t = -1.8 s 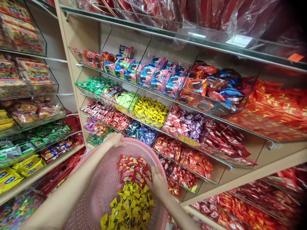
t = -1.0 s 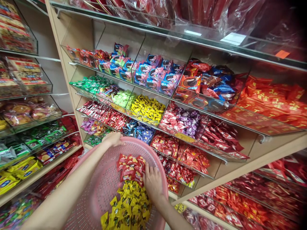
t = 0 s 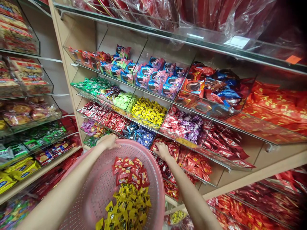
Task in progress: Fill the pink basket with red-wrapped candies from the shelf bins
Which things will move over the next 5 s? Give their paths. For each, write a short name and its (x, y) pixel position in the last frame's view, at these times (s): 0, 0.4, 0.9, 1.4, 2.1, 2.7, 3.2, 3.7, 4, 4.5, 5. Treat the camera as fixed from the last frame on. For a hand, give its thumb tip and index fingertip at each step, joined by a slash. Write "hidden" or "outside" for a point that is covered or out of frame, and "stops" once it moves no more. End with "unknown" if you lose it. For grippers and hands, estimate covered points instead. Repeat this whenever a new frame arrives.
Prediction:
red-wrapped candy: hidden (158, 148) (148, 173) (145, 177) hidden hidden hidden hidden hidden hidden hidden
red-wrapped candy: hidden hidden hidden hidden hidden hidden hidden hidden (171, 157) (171, 158) (138, 156)
right hand: (155, 150)/(155, 145) (157, 150)/(157, 147) (150, 173)/(147, 168) (149, 178)/(147, 175) (149, 183)/(144, 180) (174, 156)/(178, 151) (175, 152)/(178, 147) (172, 153)/(176, 151) (171, 157)/(176, 152) (172, 156)/(179, 152) (139, 163)/(138, 153)

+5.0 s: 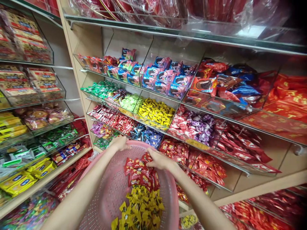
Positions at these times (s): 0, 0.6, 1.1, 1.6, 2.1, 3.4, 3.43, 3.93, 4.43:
pink plastic basket: (129, 194) (127, 196) (127, 196) (125, 195) (125, 195) (121, 192) (122, 193) (125, 194) (124, 194)
red-wrapped candy: (147, 158) (134, 157) hidden hidden hidden hidden hidden hidden hidden
bunch of red-wrapped candies: hidden hidden hidden hidden hidden (182, 148) (182, 148) (160, 157) (142, 161)
right hand: (148, 166)/(147, 154) (136, 162)/(134, 153) (130, 176)/(127, 171) (131, 179)/(132, 167) (133, 176)/(135, 165) (182, 148)/(182, 147) (182, 148)/(183, 147) (158, 156)/(157, 156) (140, 163)/(138, 161)

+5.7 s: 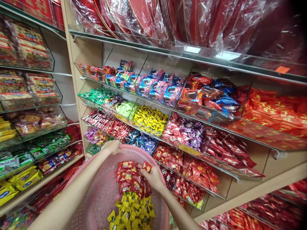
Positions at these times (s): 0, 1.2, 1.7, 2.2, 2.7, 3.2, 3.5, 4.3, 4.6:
pink plastic basket: (118, 197) (115, 201) (118, 201) (114, 201) (112, 196) (109, 196) (109, 195) (108, 197) (109, 199)
bunch of red-wrapped candies: (146, 167) (152, 175) stops
left hand: (124, 153)/(120, 150) (124, 153)/(119, 151) (126, 153)/(120, 151) (124, 153)/(118, 151) (120, 153)/(114, 153) (116, 153)/(110, 153) stops
right hand: (143, 169)/(143, 173) outside unknown

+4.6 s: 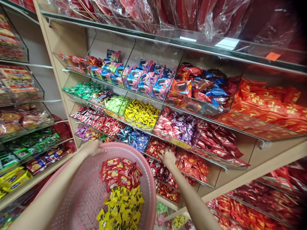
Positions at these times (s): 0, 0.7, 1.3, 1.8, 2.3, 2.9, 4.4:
pink plastic basket: (98, 195) (104, 201) (102, 203) (103, 202) (104, 202) (108, 206) (107, 203)
bunch of red-wrapped candies: (166, 152) (138, 156) (131, 158) (137, 171) hidden hidden hidden
left hand: (107, 150)/(101, 149) (113, 151)/(107, 150) (110, 151)/(103, 149) (110, 151)/(104, 149) (109, 151)/(103, 149) (114, 153)/(108, 150) (115, 151)/(109, 149)
right hand: (160, 154)/(165, 151) (136, 161)/(137, 151) (129, 161)/(132, 156) (134, 172)/(136, 170) (141, 160)/(142, 162) (110, 172)/(117, 165) (104, 178)/(101, 176)

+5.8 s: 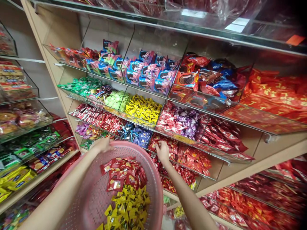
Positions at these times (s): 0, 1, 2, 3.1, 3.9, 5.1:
pink plastic basket: (109, 194) (109, 199) (110, 203) stops
right hand: (158, 145)/(158, 144) (161, 143)/(164, 144) (113, 182)/(111, 175) (103, 181)/(106, 170) (108, 174)/(110, 163) (107, 191)/(109, 186)

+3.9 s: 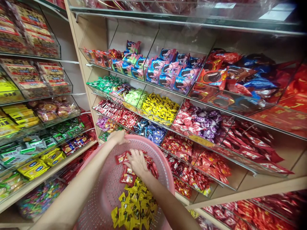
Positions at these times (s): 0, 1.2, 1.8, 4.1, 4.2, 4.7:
left hand: (131, 142)/(125, 139) (131, 142)/(125, 139) (134, 142)/(127, 139) (138, 142)/(130, 141) (141, 143)/(133, 142) (141, 144)/(134, 142)
right hand: (125, 163)/(126, 154) (123, 178)/(125, 174) (124, 164)/(123, 162) (177, 210)/(176, 208) (176, 208)/(174, 206) (182, 153)/(182, 159)

